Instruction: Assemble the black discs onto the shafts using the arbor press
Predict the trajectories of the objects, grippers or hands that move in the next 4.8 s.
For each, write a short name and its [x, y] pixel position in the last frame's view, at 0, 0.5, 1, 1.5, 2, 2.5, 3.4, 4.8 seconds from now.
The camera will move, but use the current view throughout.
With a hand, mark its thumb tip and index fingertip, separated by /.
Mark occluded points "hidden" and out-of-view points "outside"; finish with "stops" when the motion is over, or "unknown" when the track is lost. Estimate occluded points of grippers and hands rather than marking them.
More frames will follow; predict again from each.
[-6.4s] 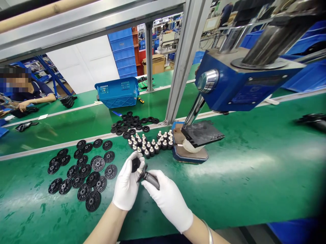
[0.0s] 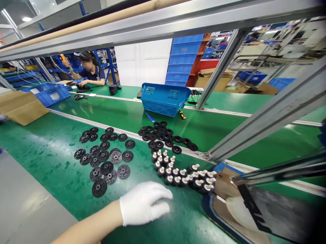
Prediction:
large black ribbed disc: [130, 144] [130, 144] [133, 143] [135, 149] [133, 158] [135, 161] [146, 197] [150, 196]
left hand: [170, 209]/[176, 199] [127, 139]/[128, 135] [131, 150]/[136, 140] [137, 158]/[141, 145] [138, 167]/[140, 152] [139, 170]/[141, 154] [149, 207]/[155, 188] [145, 198]/[152, 185]

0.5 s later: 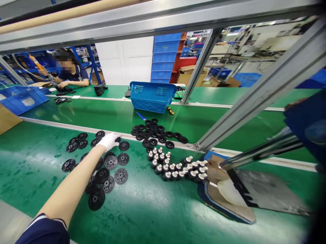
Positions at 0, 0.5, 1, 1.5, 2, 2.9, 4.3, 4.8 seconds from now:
large black ribbed disc: [124, 146] [127, 145] [131, 152] [130, 162] [133, 166] [148, 199] [154, 201] [156, 203]
left hand: [120, 142]/[121, 136] [126, 152]/[129, 141] [134, 160]/[136, 146] [136, 170]/[136, 154] [138, 173]/[138, 156] [151, 208]/[154, 187] [148, 201]/[153, 186] [148, 196]/[151, 182]

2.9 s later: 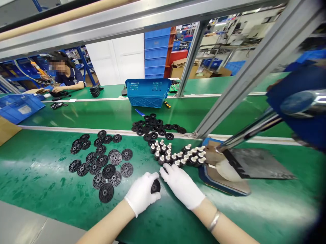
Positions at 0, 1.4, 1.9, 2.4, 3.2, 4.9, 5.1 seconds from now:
large black ribbed disc: [155, 186] [160, 183] [163, 184] [167, 186] [183, 204] hidden [176, 185]
black shaft with white tip: hidden [169, 200] [170, 201] [173, 203] [176, 215] hidden [175, 191]
small black disc: [147, 137] [147, 137] [147, 137] [147, 137] [147, 137] [144, 134] [138, 155]
left hand: [159, 195]/[159, 176] [155, 187]/[158, 173] [155, 182]/[156, 170] [159, 186]/[159, 171] [183, 234]/[179, 187] [146, 132]/[147, 132] [142, 148]/[143, 148]
right hand: [170, 176]/[162, 171] [163, 203]/[164, 196] [164, 208]/[167, 199] [178, 195]/[162, 208] [179, 202]/[167, 215] unknown

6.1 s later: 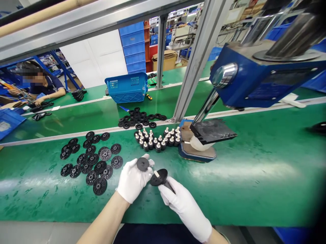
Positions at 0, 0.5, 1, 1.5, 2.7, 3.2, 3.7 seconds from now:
large black ribbed disc: [158, 178] [154, 178] [148, 171] [148, 172] [166, 201] [164, 198] [159, 188]
black shaft with white tip: [165, 183] [162, 185] [155, 177] [156, 179] hidden hidden [157, 187]
small black disc: [143, 164] [143, 162] [145, 161] [148, 166] [161, 198] [160, 194] [154, 183]
left hand: [138, 157]/[147, 156] [138, 156]/[145, 152] [138, 159]/[145, 153] [140, 165]/[148, 161] [175, 210]/[177, 194] [175, 206]/[177, 194] [168, 198]/[169, 183]
right hand: [157, 183]/[161, 191] [154, 185]/[157, 191] [149, 177]/[150, 181] [148, 177]/[151, 187] [157, 190]/[155, 184] unknown

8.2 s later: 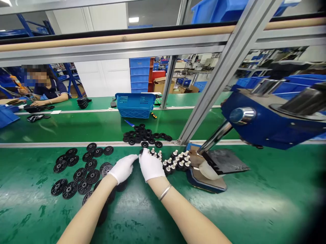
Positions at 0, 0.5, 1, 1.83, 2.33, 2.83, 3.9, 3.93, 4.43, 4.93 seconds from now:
black shaft with white tip: hidden hidden hidden [143, 171] [152, 203] hidden [172, 204] [172, 205] [173, 209] [169, 210]
large black ribbed disc: [121, 185] [121, 185] [121, 185] [121, 185] [121, 185] [135, 187] [156, 190] [156, 190] [166, 201] [166, 206]
left hand: [131, 165]/[139, 157] [136, 179]/[144, 168] [145, 169]/[147, 166] [149, 172]/[145, 172] [156, 204]/[150, 197] [137, 196]/[135, 178] [153, 181]/[156, 174] [153, 182]/[156, 174] [167, 204]/[171, 186] [167, 216]/[171, 189]
right hand: [146, 156]/[145, 154] [141, 162]/[143, 161] [148, 171]/[146, 170] [149, 179]/[148, 166] [149, 206]/[145, 190] unknown

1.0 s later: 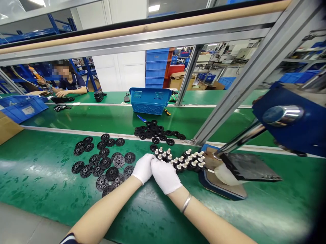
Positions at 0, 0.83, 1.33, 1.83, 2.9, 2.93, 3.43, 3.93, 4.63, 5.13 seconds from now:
black shaft with white tip: hidden [152, 165] [159, 195] hidden [180, 201] [181, 202] [181, 204] [178, 204] [188, 194] [187, 202]
large black ribbed disc: [129, 172] [129, 172] [129, 172] [143, 179] [164, 184] [165, 184] [174, 195] [173, 200] [187, 191] [187, 200]
left hand: [154, 163]/[156, 161] [159, 167]/[155, 166] [164, 196]/[158, 190] [145, 187]/[144, 171] [162, 175]/[166, 169] [163, 175]/[166, 169] [176, 198]/[181, 182] [174, 210]/[181, 185] [145, 163]/[148, 154] [154, 154]/[160, 152]
right hand: [158, 165]/[155, 164] [159, 173]/[158, 161] [157, 198]/[153, 183] unknown

